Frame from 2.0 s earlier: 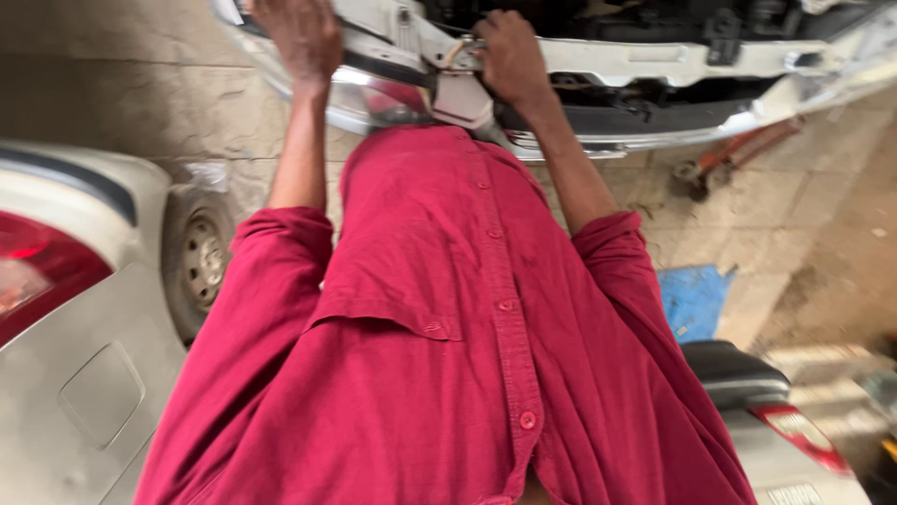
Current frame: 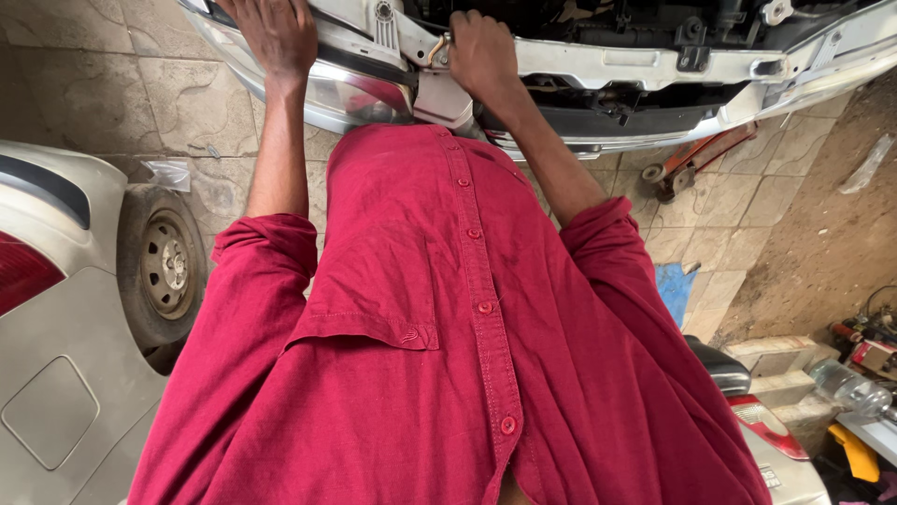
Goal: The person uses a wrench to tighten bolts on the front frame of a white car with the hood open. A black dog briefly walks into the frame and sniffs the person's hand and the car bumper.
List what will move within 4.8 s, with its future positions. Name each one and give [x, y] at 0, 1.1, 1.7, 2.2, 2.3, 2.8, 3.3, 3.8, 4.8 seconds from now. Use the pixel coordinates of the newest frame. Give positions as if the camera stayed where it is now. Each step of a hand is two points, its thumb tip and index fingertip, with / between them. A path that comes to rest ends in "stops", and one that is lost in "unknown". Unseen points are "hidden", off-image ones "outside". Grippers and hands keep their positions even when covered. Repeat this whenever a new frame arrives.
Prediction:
bent metal socket wrench: [442, 46] [386, 10] hidden hidden hidden outside outside outside outside
right hand: [455, 48]/[461, 31] [385, 14]/outside outside outside outside outside outside outside outside

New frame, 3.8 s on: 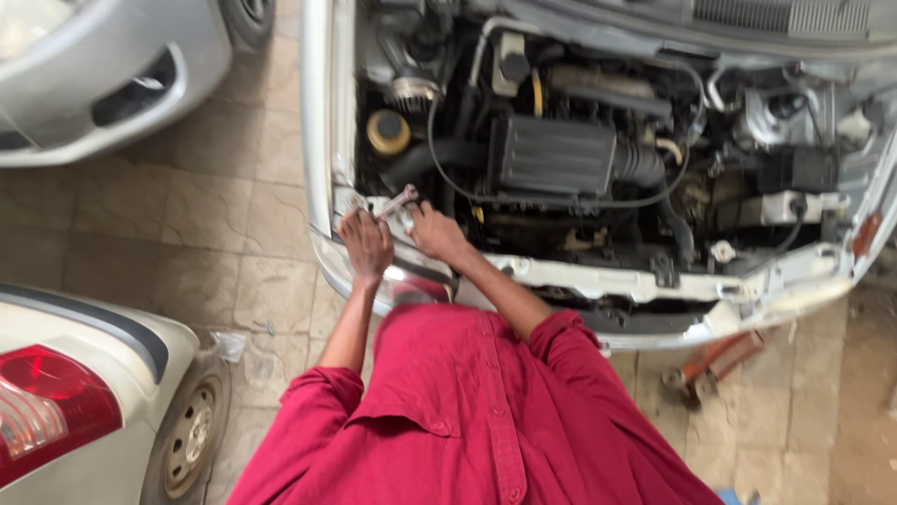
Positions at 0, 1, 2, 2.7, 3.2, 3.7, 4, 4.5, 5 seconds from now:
bent metal socket wrench: [409, 223] [403, 230] [435, 237] [439, 239] [440, 240] [439, 235] hidden hidden hidden
right hand: [408, 230]/[412, 209] [402, 232]/[404, 214] [438, 239]/[445, 236] [438, 238]/[451, 237] [441, 238]/[449, 241] [442, 235]/[451, 238] [420, 229]/[430, 216] [416, 213]/[420, 200] [444, 233]/[454, 228]

